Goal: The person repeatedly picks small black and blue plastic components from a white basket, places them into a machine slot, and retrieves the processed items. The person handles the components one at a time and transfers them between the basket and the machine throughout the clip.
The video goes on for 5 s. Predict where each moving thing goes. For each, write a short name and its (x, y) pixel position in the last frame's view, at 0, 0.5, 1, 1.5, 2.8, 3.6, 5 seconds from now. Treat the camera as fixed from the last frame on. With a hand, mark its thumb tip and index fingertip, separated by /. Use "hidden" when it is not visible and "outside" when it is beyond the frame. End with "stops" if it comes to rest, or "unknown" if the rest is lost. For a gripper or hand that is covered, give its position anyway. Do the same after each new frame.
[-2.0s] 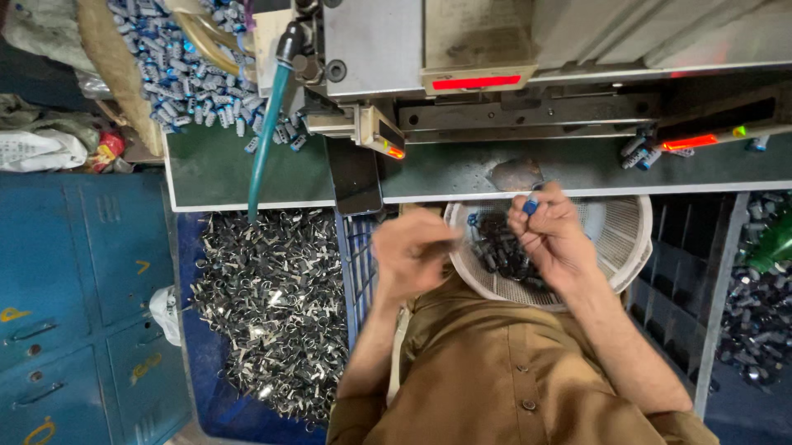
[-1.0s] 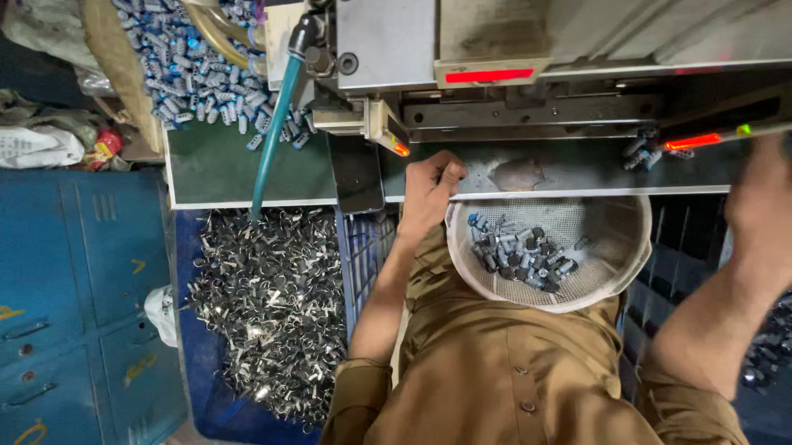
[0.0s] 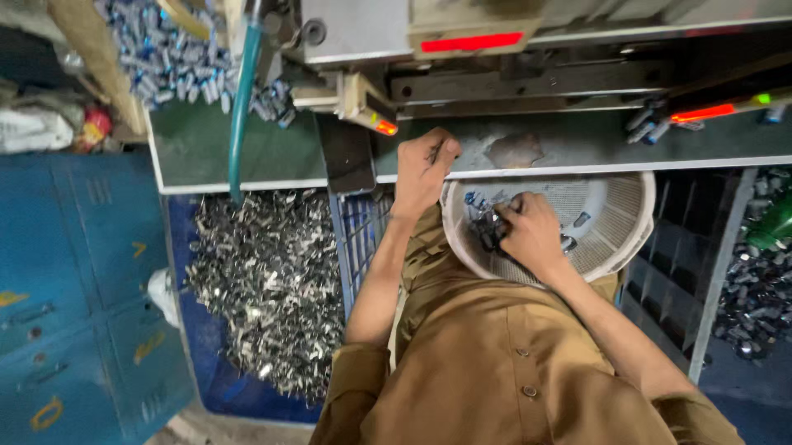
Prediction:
small grey and blue lock cylinder: hidden hidden (526, 211) (530, 177) hidden hidden hidden
left hand: (456, 139)/(453, 153) (469, 158)/(463, 163) (503, 218)/(515, 210) (438, 163)/(453, 179) (487, 144)/(462, 161) (491, 202)/(495, 202) (484, 135)/(467, 146)
right hand: (505, 229)/(498, 212) (515, 216)/(508, 206) (527, 217)/(543, 203) (528, 188)/(553, 173) outside/(787, 125) (492, 214)/(485, 197) (608, 128)/(599, 106)

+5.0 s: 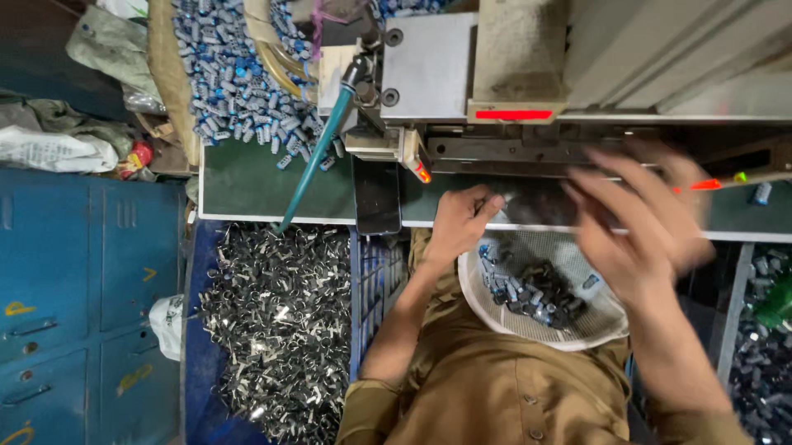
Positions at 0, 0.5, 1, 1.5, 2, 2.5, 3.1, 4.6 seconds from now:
left hand: (502, 196)/(485, 204) (503, 201)/(488, 208) (502, 205)/(489, 212) (503, 215)/(489, 223) (532, 304)/(526, 277) (482, 299)/(485, 287) (437, 305)/(438, 292) (469, 248)/(465, 248)
right hand: (614, 197)/(606, 180) (743, 205)/(753, 193) (590, 265)/(598, 263) (534, 288)/(544, 274) (543, 282)/(548, 277) (530, 293)/(534, 278) (550, 297)/(553, 283) (568, 242)/(594, 238)

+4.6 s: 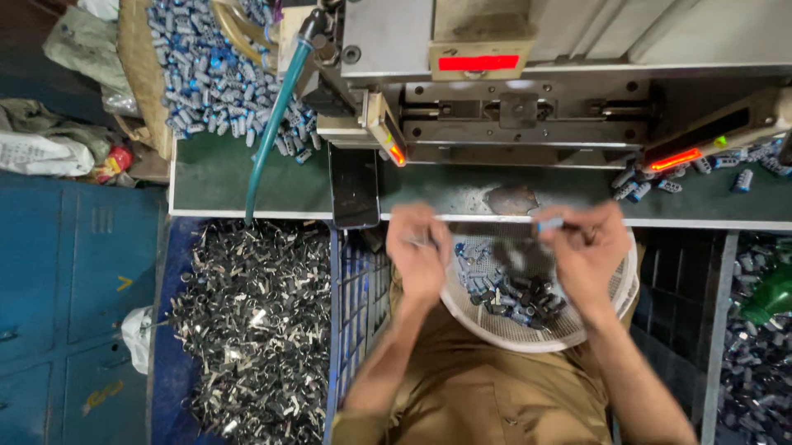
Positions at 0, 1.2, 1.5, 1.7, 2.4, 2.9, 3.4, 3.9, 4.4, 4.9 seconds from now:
small grey and blue lock cylinder: hidden hidden hidden hidden hidden (500, 239) (539, 232) hidden hidden hidden
black-headed keys: (421, 240) (464, 193) (465, 193) (463, 196) (474, 246) (463, 259) (287, 282) hidden hidden hidden
left hand: (446, 229)/(443, 229) (479, 183)/(456, 194) (481, 185)/(462, 192) (479, 185)/(459, 194) (482, 238)/(488, 246) (484, 245)/(483, 238) (302, 284)/(306, 275) (448, 266)/(448, 264) (485, 296)/(492, 271) (496, 295)/(497, 285)
right hand: (546, 224)/(573, 218) (734, 171)/outside (728, 160)/(761, 156) (730, 157)/(754, 150) (481, 262)/(480, 243) (498, 251)/(505, 232) (535, 233)/(560, 223) (540, 101)/(544, 99) (587, 173)/(584, 147) (719, 148)/(752, 122)

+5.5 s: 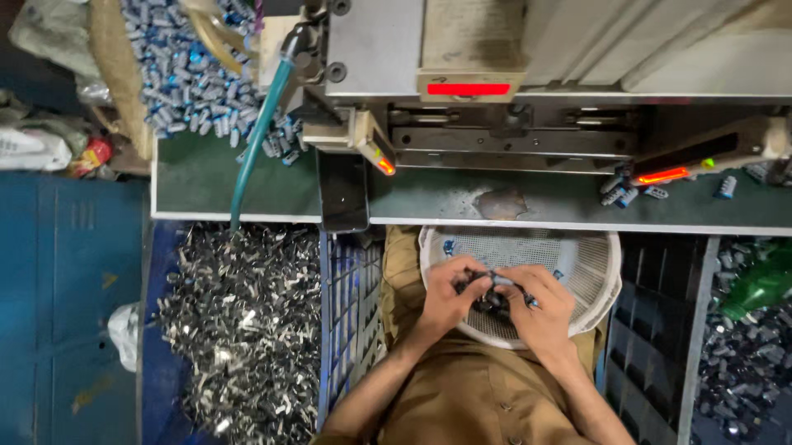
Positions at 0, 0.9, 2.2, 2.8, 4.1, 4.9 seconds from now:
left hand: (490, 279)/(486, 274) (425, 212)/(433, 224) (456, 172)/(439, 192) (451, 170)/(438, 188) (600, 311)/(588, 306) (709, 347)/(716, 327)
right hand: (505, 284)/(501, 267) (516, 153)/(517, 142) (696, 181)/(759, 154) (768, 189)/(772, 163) (656, 334)/(713, 335) (675, 334)/(707, 337)

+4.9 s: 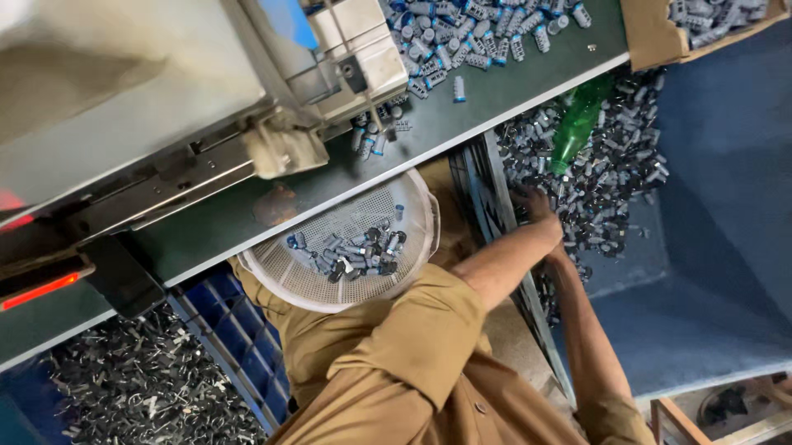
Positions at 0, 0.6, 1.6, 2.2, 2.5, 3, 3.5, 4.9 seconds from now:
green plastic bottle: (579, 121) (579, 121) (579, 121) (579, 121) (579, 121) (579, 121) (569, 120) (601, 276)
handful of black and blue components: hidden hidden hidden (601, 247) (447, 274) (333, 254) hidden hidden
left hand: (539, 226)/(542, 203) (561, 163)/(531, 170) (557, 219)/(556, 203) (597, 224)/(612, 211) (400, 283)/(425, 250) (312, 284)/(278, 240) (315, 280)/(289, 233) (310, 285)/(280, 241)
right hand: (514, 224)/(548, 208) (526, 221)/(544, 209) (528, 230)/(539, 213) (532, 263)/(595, 232) (412, 288)/(438, 252) (372, 271)/(368, 245) (537, 167)/(573, 154) (489, 145)/(503, 116)

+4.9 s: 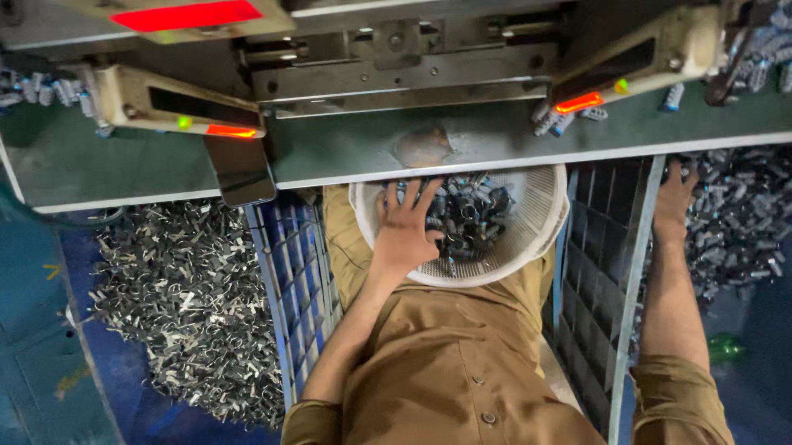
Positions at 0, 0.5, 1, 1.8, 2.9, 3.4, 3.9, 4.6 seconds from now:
white plastic mesh basket: (458, 215) (463, 213) (457, 207) (458, 198) (460, 206) stops
handful of black and blue components: hidden hidden hidden (681, 187) (698, 247) (463, 212) hidden hidden
left hand: (440, 237)/(438, 179) (433, 239)/(433, 179) (446, 232)/(446, 172) (450, 229)/(451, 173) (444, 233)/(424, 181) (428, 238)/(426, 181) (426, 235)/(423, 181) (424, 230)/(423, 179)
right hand: (645, 172)/(673, 148) (636, 190)/(643, 172) (641, 191)/(659, 164) (639, 193)/(655, 176) (677, 312)/(722, 296) (474, 246)/(488, 192) (664, 203)/(681, 192) (621, 225)/(633, 204)

